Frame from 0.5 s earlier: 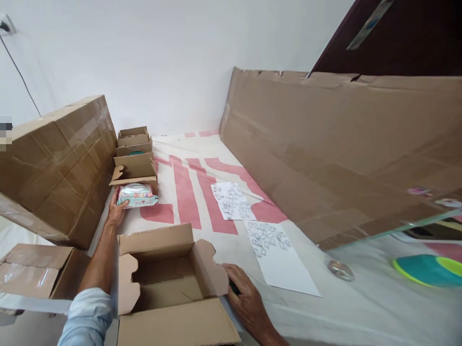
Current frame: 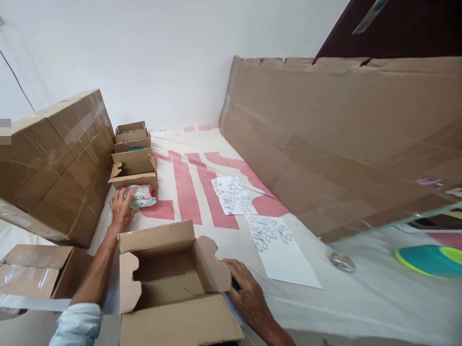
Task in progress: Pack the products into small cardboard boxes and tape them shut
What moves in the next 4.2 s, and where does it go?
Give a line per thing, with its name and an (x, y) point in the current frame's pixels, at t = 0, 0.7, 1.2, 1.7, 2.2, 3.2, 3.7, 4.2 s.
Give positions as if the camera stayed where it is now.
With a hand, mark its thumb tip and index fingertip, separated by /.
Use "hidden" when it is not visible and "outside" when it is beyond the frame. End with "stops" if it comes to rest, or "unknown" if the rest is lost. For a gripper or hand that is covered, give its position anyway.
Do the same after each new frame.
white and teal wet wipes pack: (140, 196) (140, 179) (139, 174) (135, 181) stops
small open cardboard box: (173, 284) (173, 284) (173, 284) (174, 281) (174, 283) (169, 300) (164, 289) (166, 278)
left hand: (134, 208)/(133, 190) (137, 186)/(139, 175) (140, 182)/(136, 173) (105, 322)/(107, 244) (139, 326)/(121, 252) (140, 317)/(114, 258) (94, 287)/(100, 272) (93, 284)/(109, 269)
right hand: (223, 273)/(216, 264) (225, 273)/(215, 264) (223, 277)/(214, 265) (224, 281)/(218, 271) (225, 281)/(221, 274) (211, 294)/(212, 270) (208, 305)/(212, 279) (207, 290)/(207, 287)

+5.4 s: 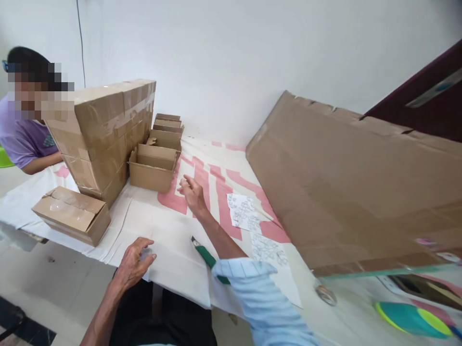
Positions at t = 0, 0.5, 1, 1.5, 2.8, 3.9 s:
small open cardboard box: (152, 168) (152, 168) (153, 161) stops
green utility knife: (206, 257) (210, 259) (211, 255) (212, 257) (216, 259) (216, 260)
left hand: (153, 255)/(155, 246) (153, 215)/(153, 206) (158, 184)/(156, 181) (167, 180)/(165, 175) (143, 261)/(142, 246) (124, 261)/(124, 249)
right hand: (181, 180)/(179, 180) (210, 264)/(210, 257) (213, 263)/(212, 255) (214, 265)/(213, 257) (220, 268)/(220, 260) (217, 268)/(218, 262)

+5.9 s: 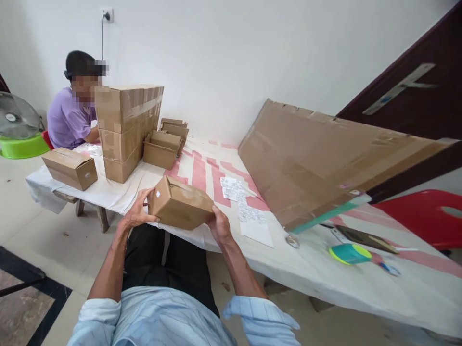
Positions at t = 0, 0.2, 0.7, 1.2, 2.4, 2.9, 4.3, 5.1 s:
small taped cardboard box: (180, 204) (184, 204) (185, 203) (182, 205) (182, 206) (189, 201) (171, 197) (170, 197)
small white sticker: (158, 194) (158, 194) (158, 194) (179, 193) (182, 195) (215, 179) hidden hidden
left hand: (158, 221)/(155, 189) (165, 222)/(161, 189) (170, 222)/(168, 188) (180, 225)/(176, 189) (182, 227)/(179, 192) (179, 225)/(174, 189) (164, 213)/(154, 182) (161, 213)/(152, 184)

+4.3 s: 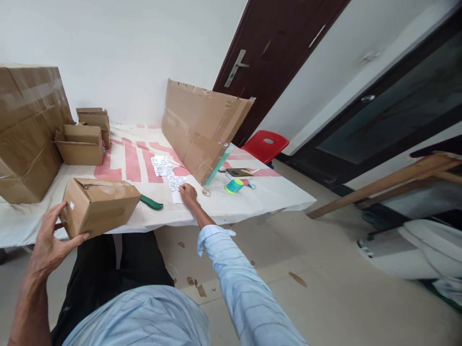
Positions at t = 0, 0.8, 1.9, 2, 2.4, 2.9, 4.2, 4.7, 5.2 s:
small taped cardboard box: (100, 207) (98, 207) (93, 223) (93, 224) (98, 225) (101, 227) (101, 228) (99, 222) (100, 218)
green utility knife: (151, 203) (151, 203) (145, 206) (144, 207) (135, 192) (56, 222) (59, 218) (145, 176) (141, 212)
left hand: (87, 232)/(67, 201) (84, 233)/(65, 203) (70, 246)/(51, 224) (70, 247)/(53, 225) (75, 249)/(63, 221) (79, 252)/(67, 222) (79, 250)/(67, 221) (78, 248)/(63, 211) (79, 242)/(61, 200)
right hand: (182, 189)/(179, 190) (181, 188)/(179, 188) (151, 209)/(152, 207) (150, 210)/(152, 209) (150, 192)/(148, 196) (89, 202)/(101, 207) (84, 200)/(96, 201) (151, 174)/(155, 178) (147, 198)/(147, 200)

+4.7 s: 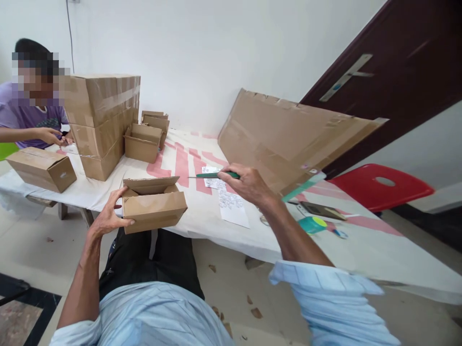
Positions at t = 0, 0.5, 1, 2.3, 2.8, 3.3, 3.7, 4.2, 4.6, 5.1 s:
small taped cardboard box: (153, 206) (154, 202) (156, 202) (156, 203) (157, 203) (158, 203) (161, 201) (163, 196) stops
green utility knife: (217, 175) (195, 208) (203, 213) stops
purple tissue pack: hidden hidden (158, 201) (158, 201) (157, 201) (158, 201) (170, 186) (174, 169) (156, 143) (158, 151)
left hand: (134, 220)/(128, 187) (136, 216)/(127, 178) (137, 214)/(130, 178) (138, 214)/(129, 179) (139, 216)/(130, 180) (139, 216)/(131, 180) (142, 209)/(133, 173) (146, 190)/(138, 152) (150, 153)/(145, 143) (150, 150)/(150, 150)
right hand: (215, 176)/(216, 181) (199, 198)/(196, 200) (184, 209)/(183, 212) (173, 200)/(171, 198) (172, 202)/(168, 199) (171, 200)/(169, 200) (182, 174)/(180, 178) (188, 153)/(191, 159) (181, 141)/(167, 138) (174, 144)/(162, 154)

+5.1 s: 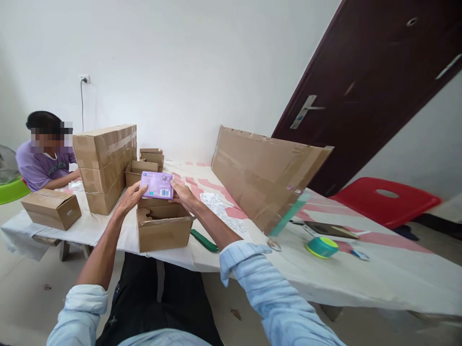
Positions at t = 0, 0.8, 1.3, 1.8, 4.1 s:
small taped cardboard box: (165, 227) (165, 227) (165, 227) (170, 217) (148, 184)
purple tissue pack: (157, 185) (161, 162) (156, 162) (143, 180) hidden
left hand: (150, 185)/(151, 185) (151, 166)/(152, 159) (154, 174)/(147, 160) (142, 187)/(135, 179) (154, 201)/(151, 205)
right hand: (171, 178)/(162, 187) (179, 158)/(167, 158) (174, 169)/(173, 154) (183, 199)/(177, 201) (156, 199)/(163, 184)

